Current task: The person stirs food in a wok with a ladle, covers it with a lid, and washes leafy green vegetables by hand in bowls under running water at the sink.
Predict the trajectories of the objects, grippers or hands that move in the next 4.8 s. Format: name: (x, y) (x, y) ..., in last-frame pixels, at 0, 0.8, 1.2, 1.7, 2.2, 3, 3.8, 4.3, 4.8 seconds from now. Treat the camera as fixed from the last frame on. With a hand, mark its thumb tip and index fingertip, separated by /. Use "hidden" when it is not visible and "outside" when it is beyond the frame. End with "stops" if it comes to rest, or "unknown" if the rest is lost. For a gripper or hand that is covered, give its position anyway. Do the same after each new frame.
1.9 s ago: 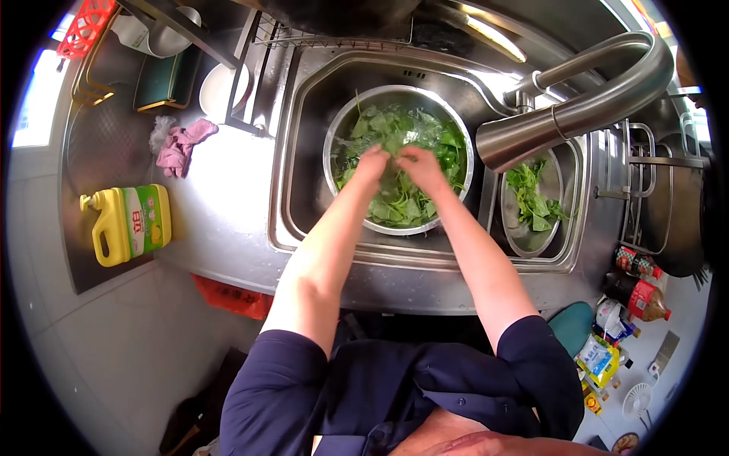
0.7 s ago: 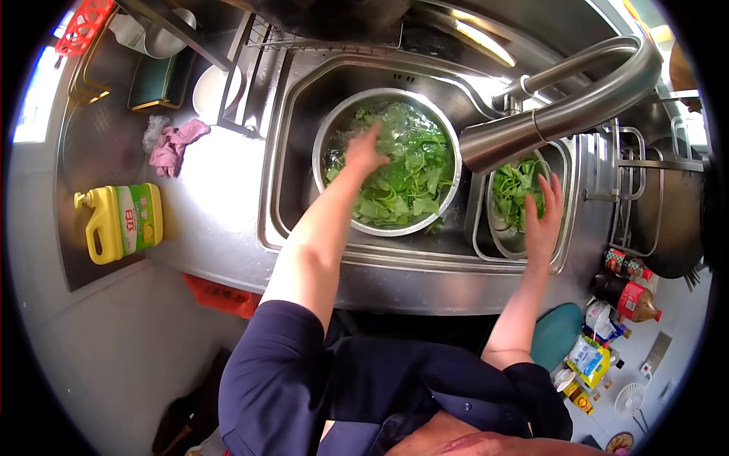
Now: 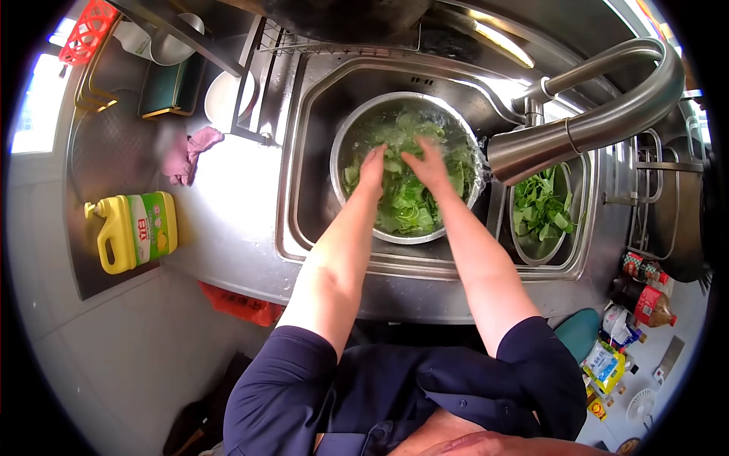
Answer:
leafy green vegetables: (408, 177) (406, 179) (410, 171) (407, 170) (407, 168) (415, 174) (409, 160) (411, 166) (408, 154)
left hand: (381, 144)/(387, 147) (377, 174)/(368, 162) (390, 160)/(396, 139) (384, 167)/(383, 157) (394, 165)/(394, 151) (395, 176)/(389, 151) (402, 168)/(406, 154) (404, 158)/(415, 160) (399, 165)/(397, 156)
right hand: (408, 155)/(412, 145) (433, 164)/(431, 156) (431, 154)/(432, 143) (419, 157)/(417, 153) (431, 164)/(430, 157) (570, 210)/(577, 198) (426, 168)/(427, 159) (425, 168)/(423, 161) (411, 171)/(415, 155)

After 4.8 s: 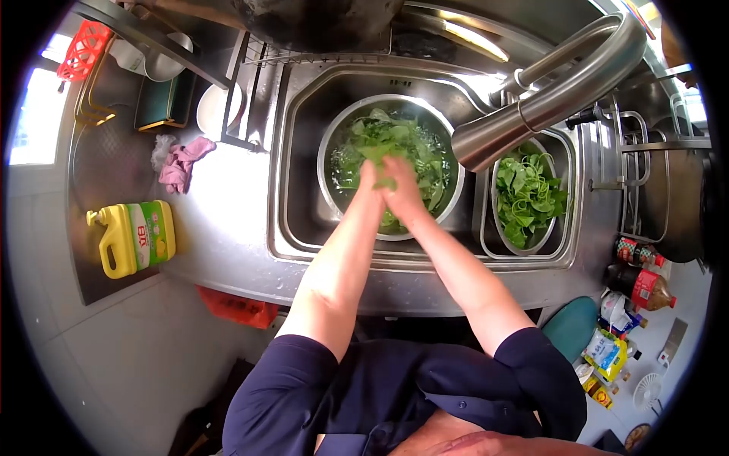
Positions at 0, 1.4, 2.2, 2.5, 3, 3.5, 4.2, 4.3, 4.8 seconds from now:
leafy green vegetables: (390, 154) (392, 164) stops
left hand: (383, 165)/(381, 156) (379, 184)/(377, 178) (383, 174)/(380, 168) (420, 180)/(436, 174) (392, 209)/(377, 178) (382, 197)/(382, 187) (378, 201)/(380, 191) (380, 200)/(378, 192) (373, 196)/(374, 187)
right hand: (392, 170)/(395, 154) (413, 171)/(410, 158) (426, 178)/(428, 160) (439, 189)/(446, 164) (551, 206)/(562, 190) (444, 234)/(442, 232) (446, 233)/(445, 230) (444, 231)/(443, 227) (451, 226)/(449, 224)

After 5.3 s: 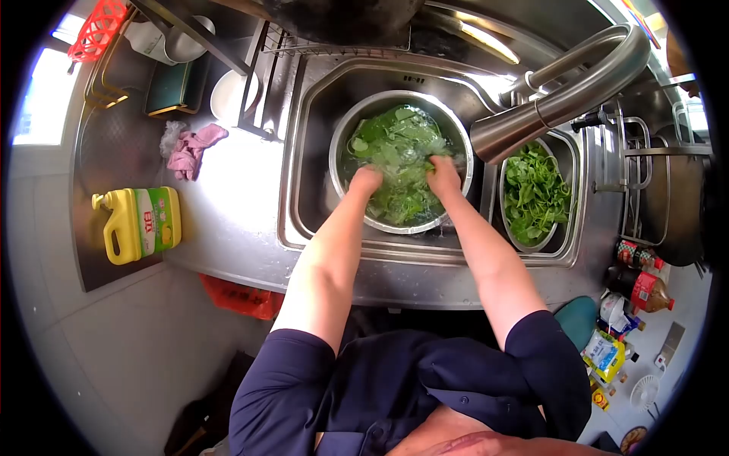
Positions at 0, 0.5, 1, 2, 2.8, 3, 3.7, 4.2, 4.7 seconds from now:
leafy green vegetables: (401, 162) (404, 155) (403, 148) (427, 170) (535, 194) stops
left hand: (385, 175)/(384, 173) (398, 147)/(403, 148) (386, 177)/(378, 165) (384, 164)/(389, 169) (395, 206)/(397, 185) (380, 181)/(384, 175) (397, 180)/(402, 172) (387, 170)/(388, 165) (415, 200)/(414, 194)
right hand: (422, 179)/(422, 164) (407, 151)/(412, 150) (418, 169)/(418, 159) (462, 177)/(464, 164) (436, 176)/(436, 146) (410, 174)/(406, 145) (422, 190)/(418, 182) (432, 166)/(429, 163) (418, 173)/(416, 170)

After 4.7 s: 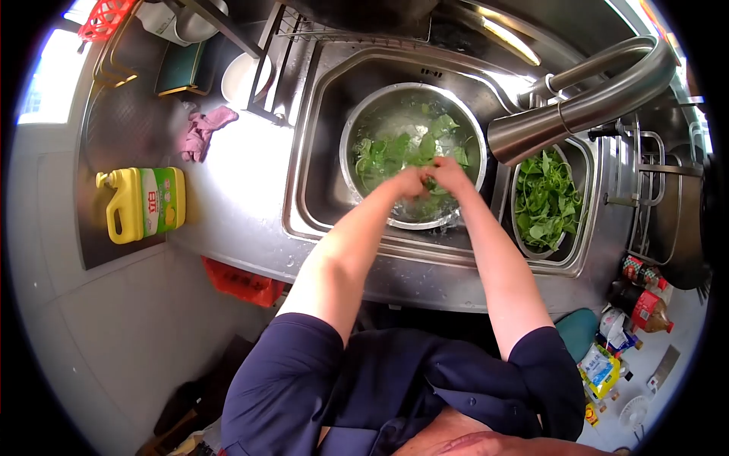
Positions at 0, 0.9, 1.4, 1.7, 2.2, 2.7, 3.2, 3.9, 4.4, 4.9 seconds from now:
large steel basin: (413, 155) (413, 155) (413, 155) (413, 155) (413, 155) (413, 154) (409, 152) (414, 160) (380, 152) (382, 147)
left hand: (425, 195)/(425, 190) (405, 147)/(411, 118) (392, 182)/(396, 177) (424, 173)/(427, 166) (450, 183)/(458, 186) (362, 154)/(352, 147) (354, 174)/(349, 174) (378, 179)/(380, 176) (388, 165)/(376, 179) (422, 189)/(398, 209)
right hand: (429, 169)/(428, 166) (552, 201)/(555, 196) (422, 183)/(420, 178) (433, 163)/(430, 162) (455, 205)/(461, 190) (563, 225)/(576, 210) (425, 203)/(421, 195) (567, 237)/(571, 228) (572, 242)/(574, 234) (573, 178)/(586, 163)

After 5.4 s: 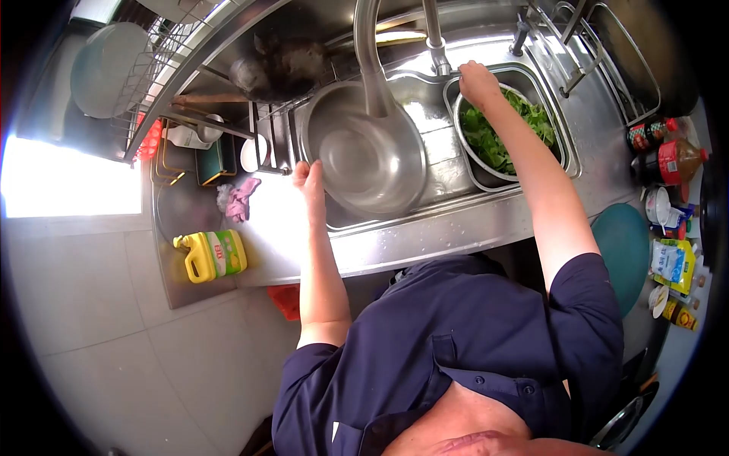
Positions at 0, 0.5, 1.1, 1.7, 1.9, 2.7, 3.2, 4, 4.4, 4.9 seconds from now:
large steel basin: (363, 149) (400, 151) (392, 152) stops
leafy green vegetables: (506, 132) (502, 132) (501, 130) (508, 130) (513, 122) (402, 156) stops
left hand: (320, 163)/(311, 182) (353, 173)/(351, 182) (470, 151)/(461, 141) (519, 113)/(505, 108) (522, 109)/(509, 98) (374, 160)/(371, 159) (366, 151)/(364, 152) (369, 125)/(387, 121) (383, 131)/(389, 128) (385, 162)/(391, 162)
right hand: (466, 77)/(464, 75) (527, 121)/(537, 103) (514, 157)/(527, 117) (509, 138)/(519, 116) (511, 131)/(525, 110) (478, 129)/(483, 113) (487, 132)/(484, 123) (372, 123)/(372, 139) (459, 127)/(457, 125) (546, 132)/(546, 131)

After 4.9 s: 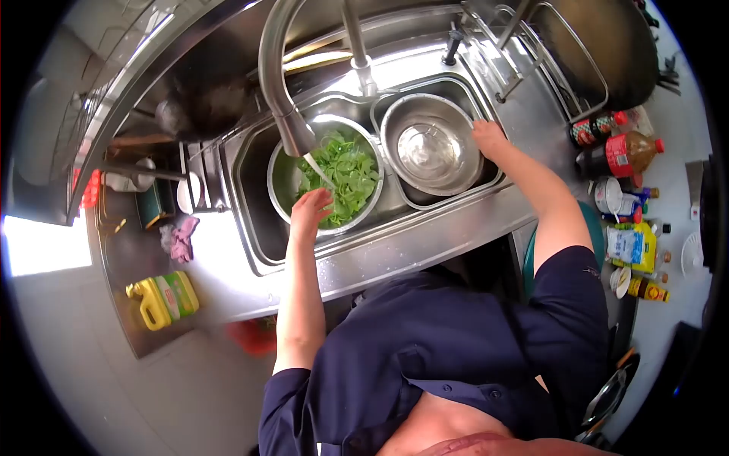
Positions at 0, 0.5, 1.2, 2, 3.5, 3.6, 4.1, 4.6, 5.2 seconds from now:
steel bowl: (432, 144) (432, 144) (432, 144) (432, 144) (425, 148) (434, 148) (420, 150) (396, 149) (393, 130)
curved steel faucet spout: (271, 48) (271, 48) (271, 48) (268, 40) (380, 38) stops
left hand: (315, 193)/(322, 192) (303, 230)/(309, 228) (300, 219)/(306, 216) (275, 135)/(278, 120) (389, 191)/(389, 187) (397, 191)/(398, 188) (425, 183)/(420, 188) (422, 196)/(414, 207) (428, 187)/(418, 202)
right hand: (482, 140)/(482, 139) (492, 151)/(489, 145) (347, 175)/(346, 171) (486, 205)/(484, 202) (478, 177)/(485, 167) (490, 174)/(495, 164) (455, 179)/(457, 181) (429, 183)/(429, 184) (431, 165)/(428, 162)

